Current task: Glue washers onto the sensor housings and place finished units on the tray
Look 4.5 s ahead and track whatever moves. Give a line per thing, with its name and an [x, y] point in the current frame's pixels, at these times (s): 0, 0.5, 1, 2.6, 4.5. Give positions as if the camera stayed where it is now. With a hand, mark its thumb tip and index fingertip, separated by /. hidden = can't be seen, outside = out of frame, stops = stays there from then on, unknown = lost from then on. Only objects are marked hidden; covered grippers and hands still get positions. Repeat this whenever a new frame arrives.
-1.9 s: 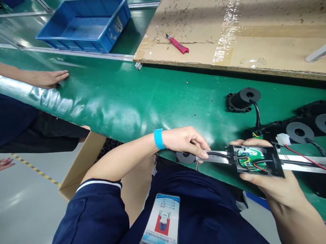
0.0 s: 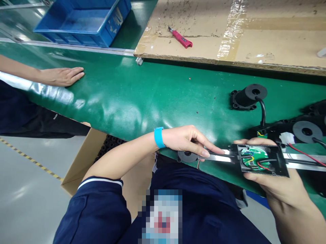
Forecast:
steel ruler: [265, 159] [265, 159] [266, 160] [295, 135] hidden
black sensor unit with circuit board and cable: [253, 159] [252, 159] [252, 159] [244, 131] hidden
right hand: [240, 171]/[249, 146] [239, 170]/[247, 145] [240, 172]/[246, 144] outside/[269, 147] unknown

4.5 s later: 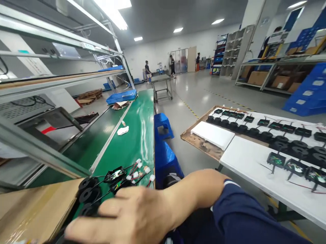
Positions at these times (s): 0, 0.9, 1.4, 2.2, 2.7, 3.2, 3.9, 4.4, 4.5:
black sensor unit with circuit board and cable: hidden [244, 141] [245, 141] [244, 149] hidden hidden hidden hidden hidden
pair of black sensor units with cables: hidden hidden hidden hidden hidden [119, 213] [113, 219] [117, 220] [115, 223]
pair of black sensor units with cables: hidden hidden hidden hidden hidden [110, 195] [110, 195] [109, 201] [106, 201]
right hand: outside [248, 135]/[249, 132] [252, 136]/[250, 133] [242, 136]/[242, 134] unknown

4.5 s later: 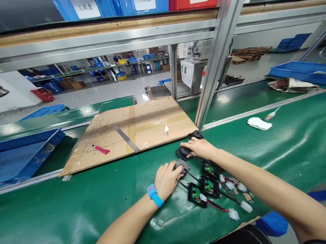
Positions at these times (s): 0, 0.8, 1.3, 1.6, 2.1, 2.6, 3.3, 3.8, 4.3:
pair of black sensor units with cables: [199, 188] outside hidden hidden hidden hidden hidden hidden hidden
left hand: [181, 174]/[181, 169] [282, 175]/[322, 176] unknown

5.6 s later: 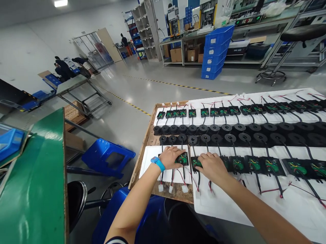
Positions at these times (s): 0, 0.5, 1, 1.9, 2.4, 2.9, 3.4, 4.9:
black sensor unit with circuit board and cable: hidden hidden hidden hidden hidden hidden [145, 157] [152, 151]
left hand: [181, 167]/[185, 151] [165, 142]/[162, 137] [167, 138]/[166, 135] unknown
right hand: [194, 166]/[199, 163] [189, 143]/[188, 137] [189, 142]/[188, 137] outside unknown

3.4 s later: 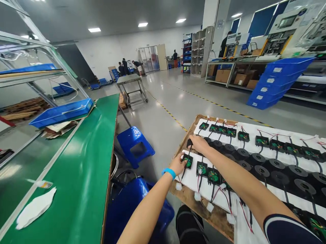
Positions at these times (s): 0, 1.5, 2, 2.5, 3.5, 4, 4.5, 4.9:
left hand: [189, 157]/[186, 155] [185, 167]/[186, 174] [188, 165]/[190, 174] [184, 163]/[184, 170] [178, 163]/[177, 167] [180, 163]/[179, 168] [181, 164]/[179, 169] [182, 167]/[175, 171]

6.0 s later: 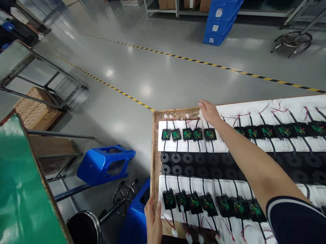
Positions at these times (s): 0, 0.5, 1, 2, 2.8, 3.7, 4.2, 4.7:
left hand: [159, 199]/[154, 193] [163, 139]/[160, 137] [164, 148]/[161, 143] [161, 181]/[159, 173] [178, 218]/[185, 214] [177, 230]/[182, 221] [171, 228]/[177, 223] [168, 203]/[170, 196]
right hand: [194, 109]/[196, 104] [272, 190]/[261, 182] [252, 213]/[245, 205] [219, 229]/[219, 213] [201, 221]/[207, 214] [189, 224]/[189, 216] [189, 216]/[192, 212] [199, 221]/[200, 215]

